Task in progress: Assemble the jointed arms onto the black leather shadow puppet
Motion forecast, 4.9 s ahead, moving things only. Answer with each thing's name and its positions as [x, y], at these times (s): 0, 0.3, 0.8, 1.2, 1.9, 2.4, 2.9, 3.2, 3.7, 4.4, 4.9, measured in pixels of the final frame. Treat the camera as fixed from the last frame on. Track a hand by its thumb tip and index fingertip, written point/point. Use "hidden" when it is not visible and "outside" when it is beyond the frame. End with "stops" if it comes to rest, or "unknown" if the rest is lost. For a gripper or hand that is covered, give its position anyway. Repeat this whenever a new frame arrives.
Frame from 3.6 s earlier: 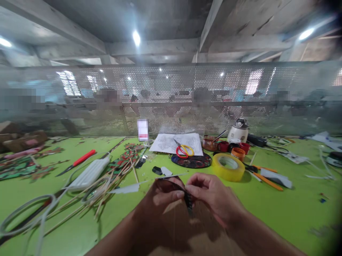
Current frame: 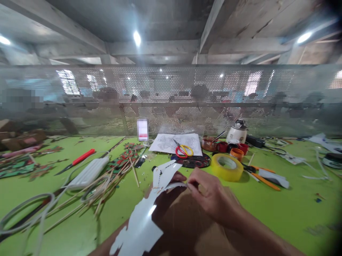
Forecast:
black leather shadow puppet: [158, 193] [164, 182] [160, 176] [159, 176] [162, 175] [171, 180] [170, 178] [172, 180] [174, 183] [176, 184] [170, 179]
right hand: [191, 185]/[190, 191] [189, 184]/[186, 189] [185, 186]/[182, 188] [183, 184]/[184, 190] [185, 182]/[184, 180] [184, 183]/[187, 190] [186, 188]/[180, 189] [185, 193]/[180, 198] [184, 197]/[179, 199] [187, 193]/[185, 198] [184, 188]/[181, 189]

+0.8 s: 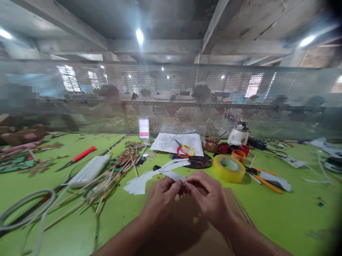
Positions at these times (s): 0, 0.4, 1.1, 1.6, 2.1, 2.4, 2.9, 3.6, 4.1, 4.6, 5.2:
black leather shadow puppet: [163, 175] [162, 175] [164, 175] [173, 179] [173, 178] [175, 180] [177, 183] [179, 184] [172, 178] stops
left hand: [183, 181]/[185, 193] [182, 182]/[183, 194] [182, 185]/[184, 196] [189, 189]/[189, 199] [185, 188]/[185, 198] [183, 193]/[183, 203] [182, 195]/[183, 205] [183, 195]/[183, 206] [181, 193]/[179, 206] [185, 188]/[186, 200] [190, 187]/[187, 199]
right hand: [188, 186]/[186, 188] [187, 184]/[187, 190] [189, 182]/[187, 180] [187, 183]/[189, 190] [190, 188]/[183, 189] [188, 193]/[183, 198] [187, 198]/[182, 199] [191, 193]/[188, 199] [187, 188]/[184, 189] [188, 184]/[186, 189] [186, 185]/[185, 190]

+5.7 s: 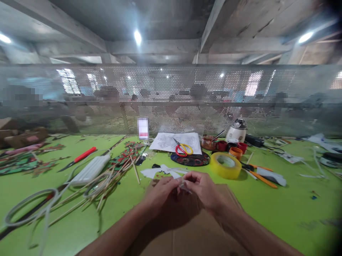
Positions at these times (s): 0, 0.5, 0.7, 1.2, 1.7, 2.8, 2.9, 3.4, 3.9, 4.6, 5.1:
black leather shadow puppet: [172, 175] [172, 178] [171, 177] [175, 179] [174, 162] [172, 171] [170, 170] [173, 176] [172, 182] [178, 177] [178, 173]
left hand: [183, 180]/[182, 194] [183, 180]/[179, 193] [180, 181]/[176, 192] [173, 178]/[177, 186] [180, 175]/[179, 187] [174, 173]/[174, 170] [173, 172]/[173, 169] [174, 170]/[173, 178] [172, 169]/[179, 172] [171, 159]/[181, 170] [174, 166]/[178, 170]
right hand: [181, 182]/[182, 184] [181, 181]/[179, 179] [181, 183]/[177, 178] [180, 189]/[176, 188] [187, 172]/[189, 175] [191, 170]/[190, 169] [190, 172]/[189, 175] [187, 180]/[189, 186] [187, 181]/[188, 188] [191, 181]/[193, 185] [189, 178]/[192, 181]

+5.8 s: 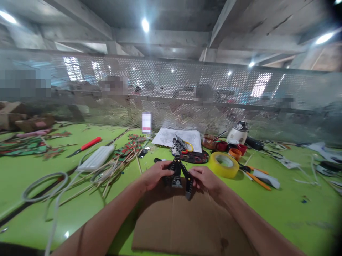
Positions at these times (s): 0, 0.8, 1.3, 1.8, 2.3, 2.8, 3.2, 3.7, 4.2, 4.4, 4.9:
left hand: [176, 174]/[179, 168] [176, 173]/[179, 171] [171, 158]/[179, 170] [170, 157]/[180, 169] [170, 157]/[178, 169] [169, 156]/[177, 167] stops
right hand: [187, 171]/[191, 180] [187, 176]/[189, 179] [187, 175]/[188, 177] [187, 175]/[188, 178] [190, 166]/[189, 178] [190, 165]/[188, 178] [190, 166]/[189, 181] [191, 165]/[187, 181] [192, 164]/[187, 179] [192, 163]/[187, 178] [186, 172]/[187, 181]

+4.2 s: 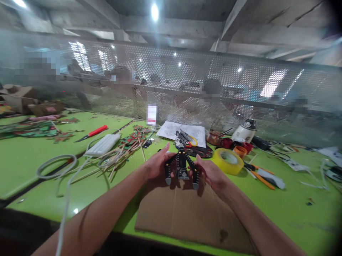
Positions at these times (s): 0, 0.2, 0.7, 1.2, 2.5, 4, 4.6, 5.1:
left hand: [171, 145]/[181, 158] [170, 145]/[181, 158] [172, 147]/[185, 161] [174, 149]/[184, 159] [178, 158]/[184, 165] [184, 160]/[184, 160] [187, 177]/[188, 172] [185, 173]/[182, 168]
right hand: [196, 157]/[190, 171] [197, 155]/[190, 170] [190, 163]/[190, 173] [187, 169]/[189, 177] [188, 167]/[189, 177] [185, 172]/[189, 177] [189, 165]/[191, 168] [186, 174]/[188, 177]

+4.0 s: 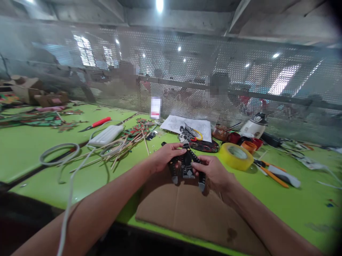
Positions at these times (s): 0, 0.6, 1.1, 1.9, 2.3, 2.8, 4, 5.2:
black leather shadow puppet: [187, 157] [188, 153] [188, 149] [183, 142] [181, 140] [185, 157] [178, 170] [182, 171]
left hand: [189, 152]/[189, 152] [192, 169]/[193, 164] [190, 164]/[187, 160] [184, 156]/[182, 148] [179, 147]/[177, 137] [186, 165]/[187, 146] [168, 233]/[179, 198] [179, 206]/[187, 196]
right hand: [190, 164]/[194, 170] [194, 157]/[197, 160] [192, 166]/[193, 170] [200, 151]/[201, 163] [199, 155]/[203, 161] [196, 162]/[195, 157] [195, 173]/[185, 165] [202, 137]/[199, 140]

